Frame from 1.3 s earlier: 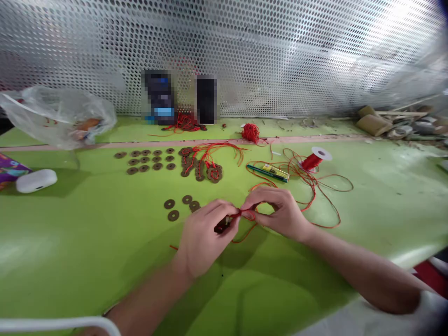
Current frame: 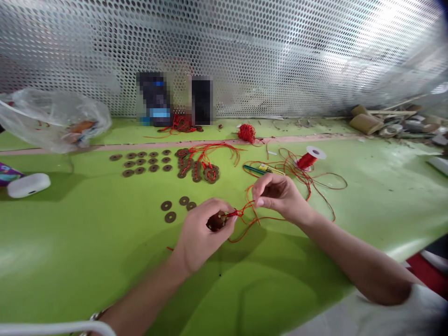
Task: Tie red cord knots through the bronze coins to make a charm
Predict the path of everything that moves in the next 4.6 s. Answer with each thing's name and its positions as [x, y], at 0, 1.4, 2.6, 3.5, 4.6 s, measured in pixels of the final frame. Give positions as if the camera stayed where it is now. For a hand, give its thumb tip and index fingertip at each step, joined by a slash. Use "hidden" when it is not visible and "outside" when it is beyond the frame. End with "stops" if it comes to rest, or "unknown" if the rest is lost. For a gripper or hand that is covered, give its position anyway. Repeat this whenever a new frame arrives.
bronze coin charm with red cord: [219, 220] [210, 211] [216, 218] [218, 218] [219, 219]
left hand: [232, 217]/[236, 220] [224, 205]/[225, 206] [233, 213]/[233, 214] stops
right hand: [255, 207]/[259, 197] [239, 210]/[234, 205] [238, 220]/[239, 218] [237, 212]/[235, 212] [242, 204]/[241, 208]

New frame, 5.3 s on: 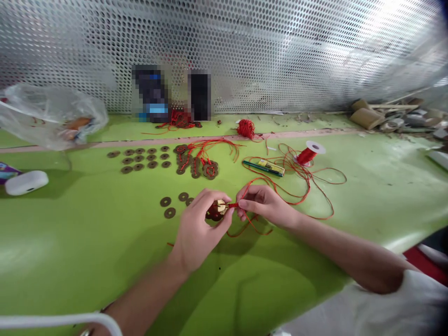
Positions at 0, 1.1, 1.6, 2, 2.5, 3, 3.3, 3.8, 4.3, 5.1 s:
bronze coin charm with red cord: [218, 210] [218, 211] [218, 212] [217, 214] [219, 214] [230, 221] [228, 217] [225, 216] [224, 209] [224, 209]
left hand: [228, 208]/[231, 205] [227, 207]/[232, 207] [228, 206]/[235, 206] [228, 208]/[237, 207] [228, 210]/[233, 212] [230, 213]/[235, 217] [228, 214]/[232, 205] [240, 217]/[233, 215] [231, 209]/[231, 208] [229, 209]/[234, 202]
right hand: [237, 205]/[238, 208] [236, 210]/[236, 209] [236, 210]/[236, 209] [235, 214]/[236, 209] [239, 219]/[236, 207] [234, 219]/[239, 216] [234, 220]/[235, 211] [237, 204]/[238, 205] [237, 201]/[239, 203] [238, 203]/[237, 198]

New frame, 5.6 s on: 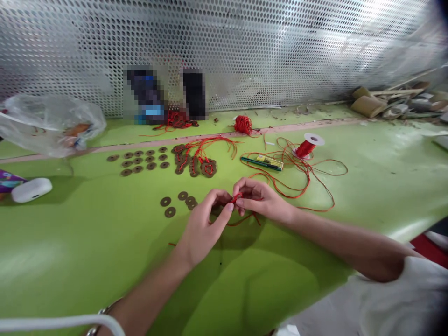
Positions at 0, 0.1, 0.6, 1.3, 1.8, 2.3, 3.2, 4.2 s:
bronze coin charm with red cord: [224, 207] [223, 207] [208, 203] [209, 203] [203, 207] [210, 211] [216, 215] [218, 214]
left hand: [234, 205]/[234, 204] [234, 204]/[235, 210] [222, 194]/[222, 200] [223, 197]/[224, 192] [219, 198]/[224, 194] [224, 201]/[229, 198] [228, 206]/[231, 206] [230, 208]/[233, 212]
right hand: [234, 203]/[234, 198] [233, 205]/[234, 199] [240, 181]/[237, 192] [231, 220]/[229, 222] [243, 203]/[237, 207] [236, 205]/[241, 213] [234, 208]/[236, 218] [245, 182]/[243, 189]

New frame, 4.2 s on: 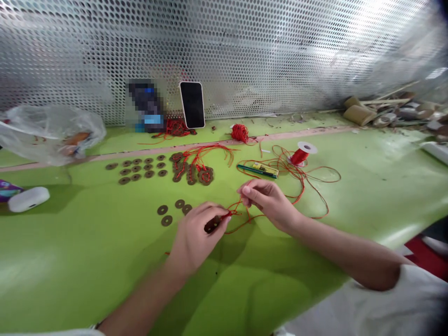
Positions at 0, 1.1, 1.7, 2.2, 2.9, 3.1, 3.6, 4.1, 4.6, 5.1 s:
bronze coin charm with red cord: [214, 223] [204, 217] [199, 214] [197, 214] [202, 215] [197, 211] [208, 215] [211, 222] stops
left hand: [227, 217]/[229, 220] [219, 210]/[222, 212] [216, 206]/[217, 208] [214, 205]/[215, 208] [220, 208]/[221, 209] [212, 201]/[212, 205] [223, 212]/[225, 209] [227, 218]/[231, 216] [225, 217]/[228, 220] [227, 216]/[227, 221]
right hand: [240, 191]/[239, 197] [227, 217]/[228, 217] [228, 222]/[230, 224] [233, 223]/[236, 225] [231, 228]/[233, 229] [230, 227]/[230, 230] [228, 212]/[221, 214] [227, 218]/[230, 218] [226, 215]/[230, 215] [226, 213]/[229, 209]

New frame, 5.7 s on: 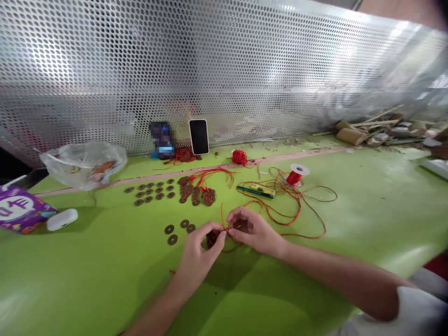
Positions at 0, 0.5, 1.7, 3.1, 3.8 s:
bronze coin charm with red cord: [214, 238] [213, 236] [215, 236] [226, 235] [229, 236]
left hand: [225, 232]/[226, 239] [226, 231]/[227, 238] [223, 231]/[226, 234] [221, 230]/[225, 227] [224, 232]/[227, 228]
right hand: [226, 234]/[228, 224] [231, 235]/[230, 229] [227, 239]/[229, 237] [226, 236]/[227, 229] [228, 232]/[228, 233]

